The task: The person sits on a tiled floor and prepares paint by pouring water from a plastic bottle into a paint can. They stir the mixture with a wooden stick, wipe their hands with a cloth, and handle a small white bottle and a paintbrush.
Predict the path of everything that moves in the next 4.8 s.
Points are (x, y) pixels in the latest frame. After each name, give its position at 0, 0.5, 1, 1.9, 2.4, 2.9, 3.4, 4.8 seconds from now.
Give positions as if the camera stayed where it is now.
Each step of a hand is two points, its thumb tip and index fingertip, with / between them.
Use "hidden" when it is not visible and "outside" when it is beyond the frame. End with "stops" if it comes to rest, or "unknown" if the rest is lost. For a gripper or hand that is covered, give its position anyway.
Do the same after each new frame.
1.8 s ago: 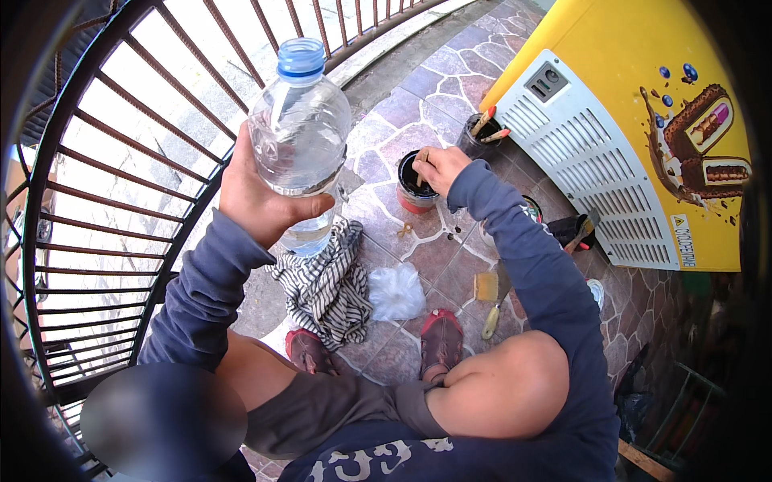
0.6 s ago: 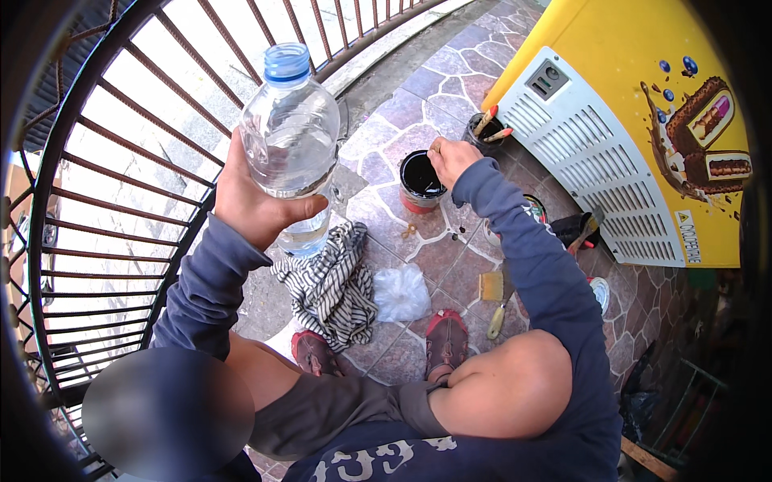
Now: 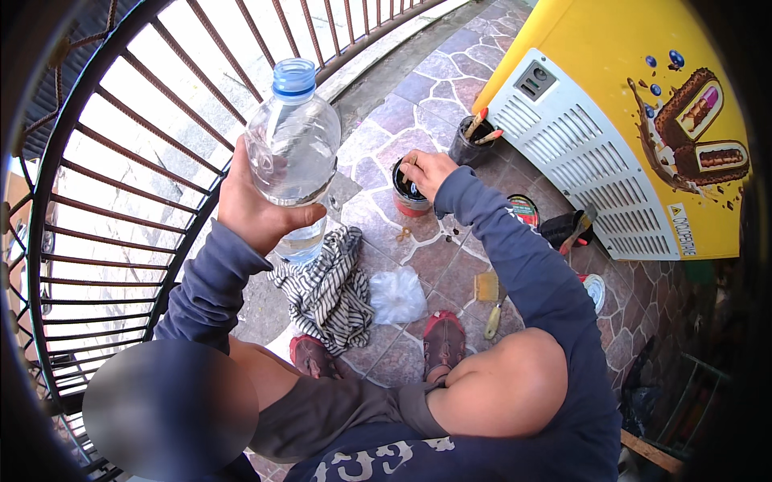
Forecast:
clear plastic bottle with blue neck: (296, 166) (296, 168) (290, 168) (286, 168) (288, 168) (288, 172) (289, 166) (361, 206)
wooden stirring stick: (407, 178) (412, 182) (418, 185) (418, 180) (418, 177) (458, 149) (460, 151) (462, 156)
left hand: (322, 208)/(271, 131) (326, 210)/(274, 131) (319, 210)/(270, 131) (318, 211)/(266, 132) (318, 211)/(268, 135) (308, 212)/(259, 141) (311, 207)/(263, 139) (349, 244)/(342, 192)
right hand: (409, 165)/(410, 164) (414, 156)/(420, 157) (411, 164)/(415, 162) (415, 160)/(421, 161) (419, 164)/(420, 164) (474, 129)/(471, 129) (483, 127)/(478, 127) (467, 146)/(467, 146)

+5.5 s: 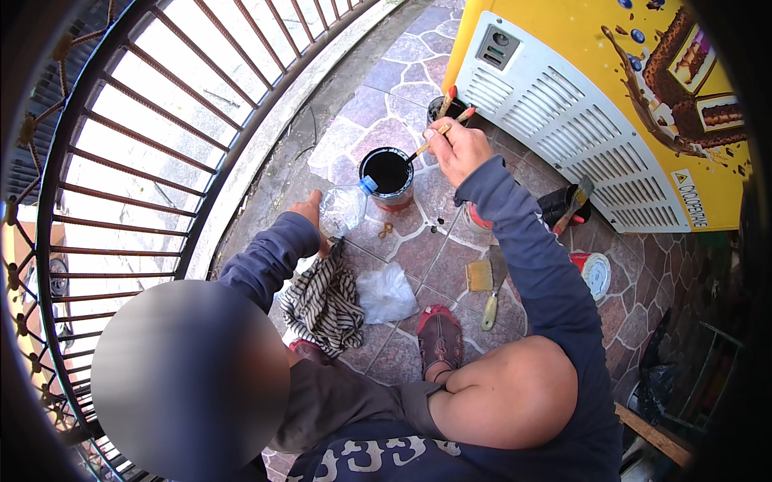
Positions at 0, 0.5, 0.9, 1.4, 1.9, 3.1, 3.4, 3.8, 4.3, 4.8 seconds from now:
clear plastic bottle with blue neck: (338, 211) (338, 210) (339, 209) (340, 209) (341, 211) (218, 195) (179, 211) (165, 218) (191, 195) (190, 213)
wooden stirring stick: (426, 146) (425, 147) (424, 147) (424, 147) (417, 148) (372, 171) (372, 174) (400, 152) (407, 150) (407, 150)
left hand: (323, 254)/(314, 199) (322, 253)/(314, 200) (321, 253)/(314, 198) (321, 252)/(314, 200) (326, 252)/(317, 198) (251, 232)/(200, 168) (216, 249)/(166, 186) (201, 254)/(151, 191) (222, 217)/(172, 172) (217, 235)/(169, 194)
right hand: (428, 132)/(431, 132) (428, 132)/(431, 132) (427, 133)/(430, 134) (426, 133)/(429, 133) (416, 138)/(420, 140) (377, 149)/(385, 151) (377, 154)/(384, 158) (410, 141)/(413, 130) (373, 234)/(370, 219) (344, 252)/(350, 238)

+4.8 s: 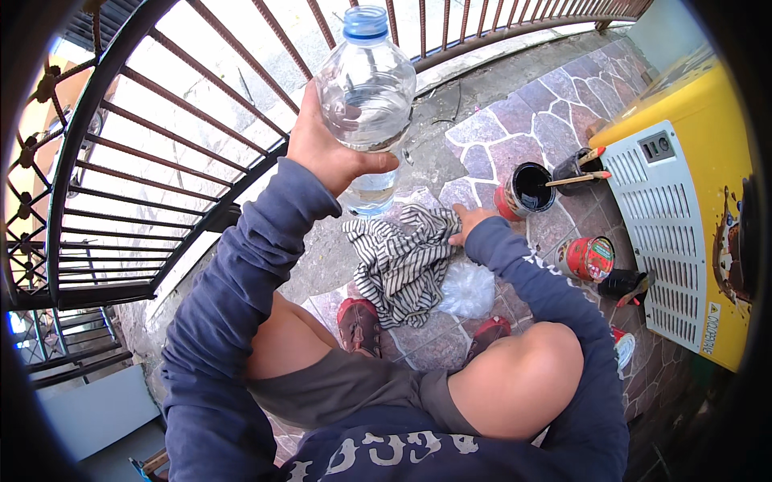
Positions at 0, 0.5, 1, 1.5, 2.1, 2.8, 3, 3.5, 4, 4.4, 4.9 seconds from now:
clear plastic bottle with blue neck: (367, 117) (322, 131) (354, 177) (358, 194) (361, 189) (357, 189) (351, 193) (341, 209) (343, 213) (353, 204) (374, 194)
black and white striped cloth: (402, 261) (396, 266) (373, 258) (363, 267) (371, 262) (367, 263) (368, 263) (374, 268) (376, 271) (375, 265) (390, 257)
left hand: (395, 159)/(342, 82) (357, 177)/(309, 95) (350, 216)/(354, 137) (345, 228)/(364, 150) (340, 221)/(359, 149) (335, 224)/(355, 152) (325, 230)/(346, 160) (308, 250)/(328, 180) (307, 253)/(325, 183) (325, 239)/(355, 169) (353, 229)/(379, 154)
right hand: (450, 234)/(459, 223) (418, 222)/(420, 218) (435, 185)/(433, 176) (428, 170)/(440, 159) (462, 189)/(456, 154) (432, 180)/(457, 146) (431, 177)/(445, 149) (420, 185)/(431, 162) (417, 187)/(427, 166) (425, 193)/(439, 165) (462, 191)/(460, 170)

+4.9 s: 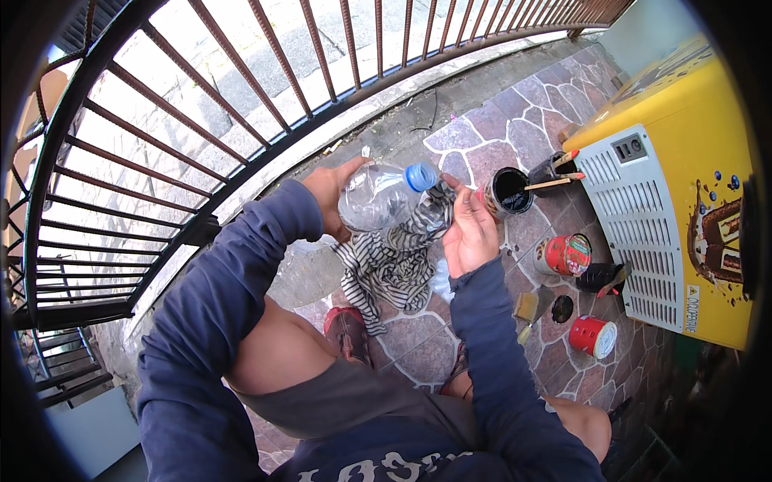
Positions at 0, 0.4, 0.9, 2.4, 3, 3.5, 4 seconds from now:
clear plastic bottle with blue neck: (368, 201) (381, 172) (405, 171) (552, 273) (543, 272) stops
black and white striped cloth: (391, 261) (397, 263) (394, 264) (374, 258) (392, 258) (392, 247) (387, 246)
left hand: (343, 237)/(366, 162) (363, 213)/(362, 133) (392, 211)/(389, 135) (533, 305)/(545, 232) (401, 222)/(383, 212) (367, 204)/(376, 197) (365, 190)/(375, 181)
right hand: (451, 196)/(448, 176) (470, 221)/(469, 220) (435, 269)/(435, 266) (394, 323)/(399, 315) (449, 202)/(400, 190) (421, 199)/(375, 179) (399, 214)/(408, 177)

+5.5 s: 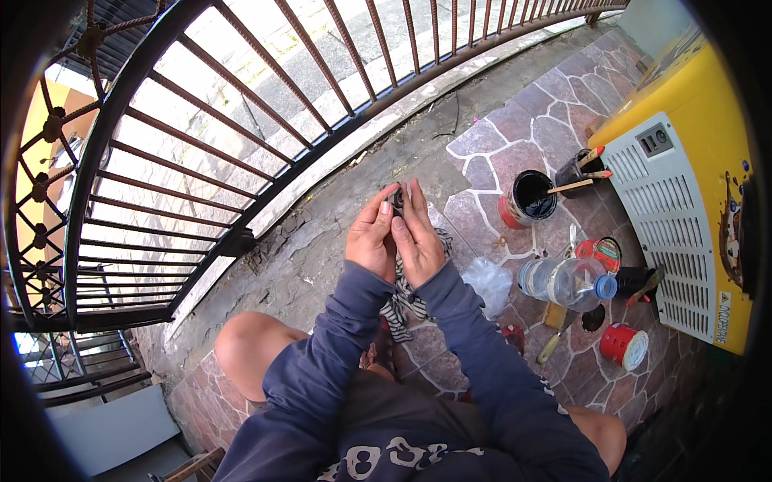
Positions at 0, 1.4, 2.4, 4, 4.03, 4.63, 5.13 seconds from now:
black and white striped cloth: (403, 272) (420, 281) (392, 277) (388, 284) (388, 285) (388, 276) (384, 261)
left hand: (380, 205)/(390, 189) (415, 230)/(424, 216) (383, 227)/(367, 195) (362, 204)/(360, 197) (360, 203)/(364, 194) (350, 197)/(361, 196) (323, 191)/(343, 186)
right hand: (400, 215)/(407, 183) (422, 263)/(405, 221) (387, 234)/(368, 210) (385, 213)/(364, 211) (382, 214)/(361, 208) (383, 241)/(370, 200) (477, 167)/(404, 150)

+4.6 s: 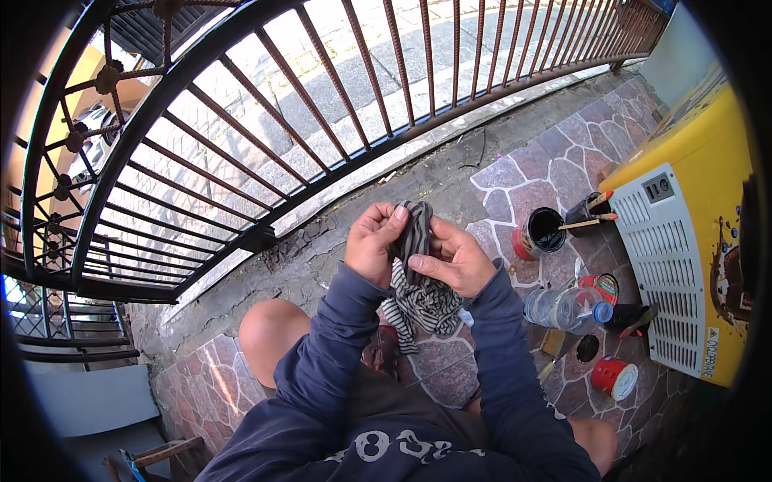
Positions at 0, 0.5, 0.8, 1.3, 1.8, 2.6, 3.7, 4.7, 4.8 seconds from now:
black and white striped cloth: (419, 283) (415, 271) (422, 264) (439, 260) (414, 300) (441, 263) (418, 280) (438, 265) (437, 264)
left hand: (393, 210)/(402, 210) (369, 200)/(386, 199) (392, 207)/(415, 205) (319, 202)/(418, 179) (455, 270)/(399, 175) (453, 282)/(437, 191) (312, 207)/(397, 166) (429, 217)/(440, 217) (424, 214)/(433, 222)
right hand: (421, 251)/(411, 214) (505, 199)/(446, 175) (479, 217)/(459, 169) (492, 197)/(474, 189) (418, 248)/(410, 233) (446, 223)/(445, 210) (422, 234)/(417, 217) (481, 210)/(465, 197) (486, 207)/(467, 194)

